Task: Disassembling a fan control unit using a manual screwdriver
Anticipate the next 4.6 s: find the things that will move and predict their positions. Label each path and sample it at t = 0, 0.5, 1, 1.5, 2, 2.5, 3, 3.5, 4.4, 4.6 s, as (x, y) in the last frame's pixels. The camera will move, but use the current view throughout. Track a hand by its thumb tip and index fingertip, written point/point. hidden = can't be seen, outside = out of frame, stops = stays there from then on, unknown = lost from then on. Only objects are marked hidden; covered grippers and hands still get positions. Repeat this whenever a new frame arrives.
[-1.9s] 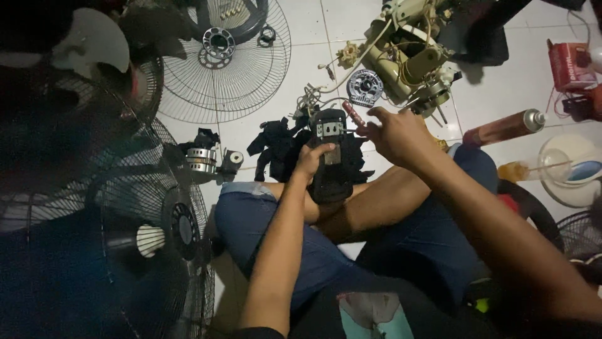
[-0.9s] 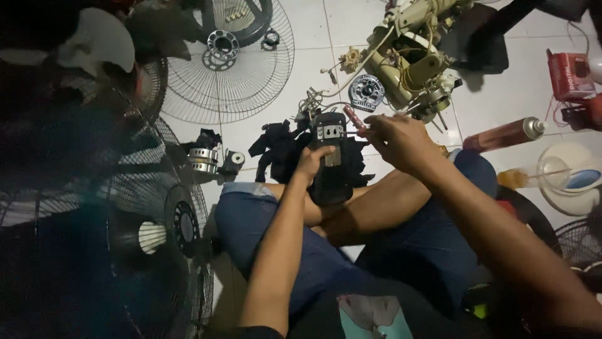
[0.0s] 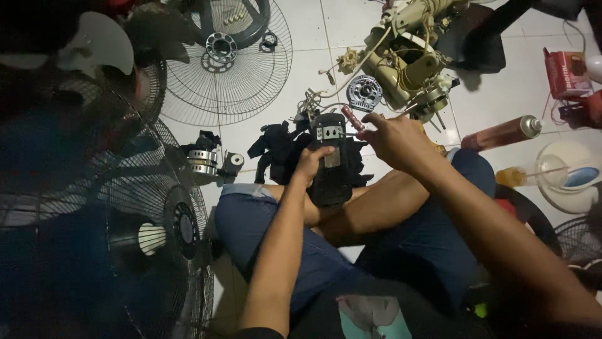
right hand: (364, 135)/(365, 124) (372, 140)/(368, 130) (367, 133)/(369, 130) (367, 133)/(372, 126) (361, 141)/(371, 111) (368, 137)/(367, 116) (380, 130)/(369, 125) (365, 136)/(360, 123) (368, 127)/(374, 113) (373, 131)/(361, 120)

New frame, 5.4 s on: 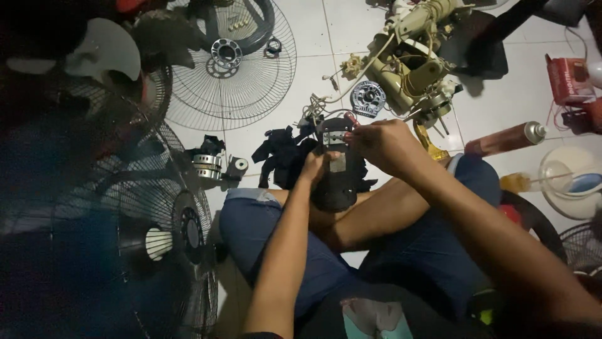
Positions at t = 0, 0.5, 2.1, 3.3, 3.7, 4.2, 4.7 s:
left hand: (343, 155)/(339, 151) (344, 155)/(339, 150) (346, 154)/(340, 155) (327, 159)/(327, 162) (346, 153)/(342, 152) stops
right hand: (352, 142)/(353, 140) (352, 144)/(351, 141) (369, 137)/(352, 141) (352, 139)/(348, 116) (356, 146)/(351, 122) (361, 143)/(355, 138) (351, 148)/(348, 141)

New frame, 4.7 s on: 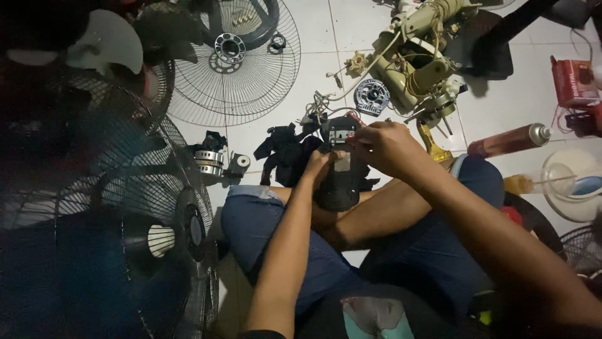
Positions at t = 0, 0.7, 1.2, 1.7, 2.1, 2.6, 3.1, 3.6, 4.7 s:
right hand: (356, 147)/(353, 140) (353, 150)/(353, 144) (363, 148)/(355, 148) (359, 127)/(366, 118) (364, 147)/(352, 138) (359, 133)/(356, 127) (361, 135)/(357, 128) (371, 144)/(365, 132) (366, 144)/(357, 146)

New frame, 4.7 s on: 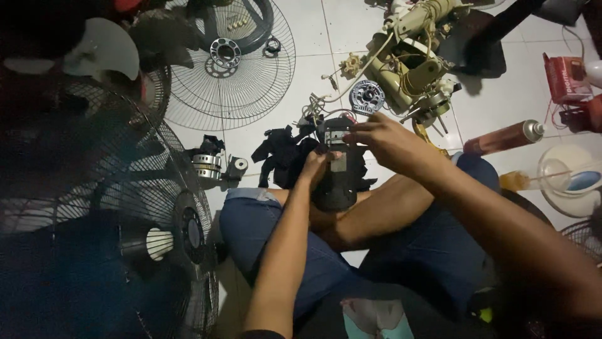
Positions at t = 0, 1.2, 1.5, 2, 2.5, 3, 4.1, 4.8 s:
red-handled screwdriver: (349, 137) (373, 130) (372, 131) (372, 131) (375, 132) (373, 131) (377, 132) (371, 132)
right hand: (361, 144)/(352, 147) (376, 130)/(382, 127) (379, 136)/(379, 132) (389, 141)/(375, 144) (380, 137)/(389, 138) (371, 130)/(376, 118) (382, 131)/(394, 141) (376, 142)/(372, 139)

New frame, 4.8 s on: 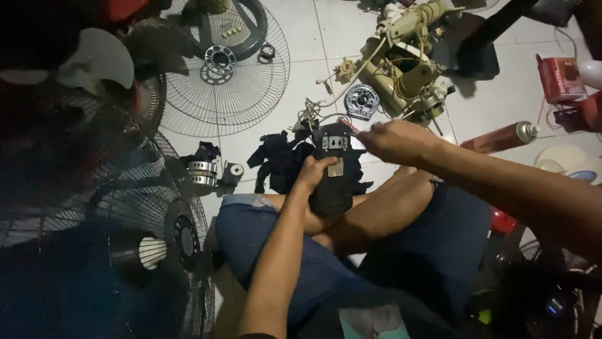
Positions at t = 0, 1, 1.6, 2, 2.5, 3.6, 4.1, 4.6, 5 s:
right hand: (369, 144)/(365, 141) (355, 135)/(362, 118) (371, 144)/(365, 132) (375, 141)/(376, 143) (367, 149)/(357, 130) (381, 148)/(378, 142) (367, 121)/(371, 121) (365, 142)/(364, 125) (372, 139)/(382, 142)

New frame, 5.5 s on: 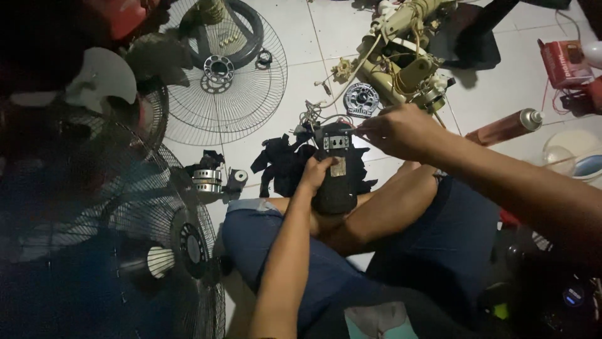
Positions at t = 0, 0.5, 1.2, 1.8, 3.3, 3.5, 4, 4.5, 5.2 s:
red-handled screwdriver: (360, 130) (349, 133) (347, 134) (349, 132) (348, 132) (349, 132) (366, 126) (374, 132) (372, 132)
right hand: (367, 139)/(371, 138) (355, 137)/(352, 134) (351, 139)/(348, 136) (358, 138)/(352, 134) (349, 135)/(348, 123) (352, 138)/(347, 132) (374, 133)/(371, 127) (380, 134)/(379, 128) (378, 138)/(372, 132)

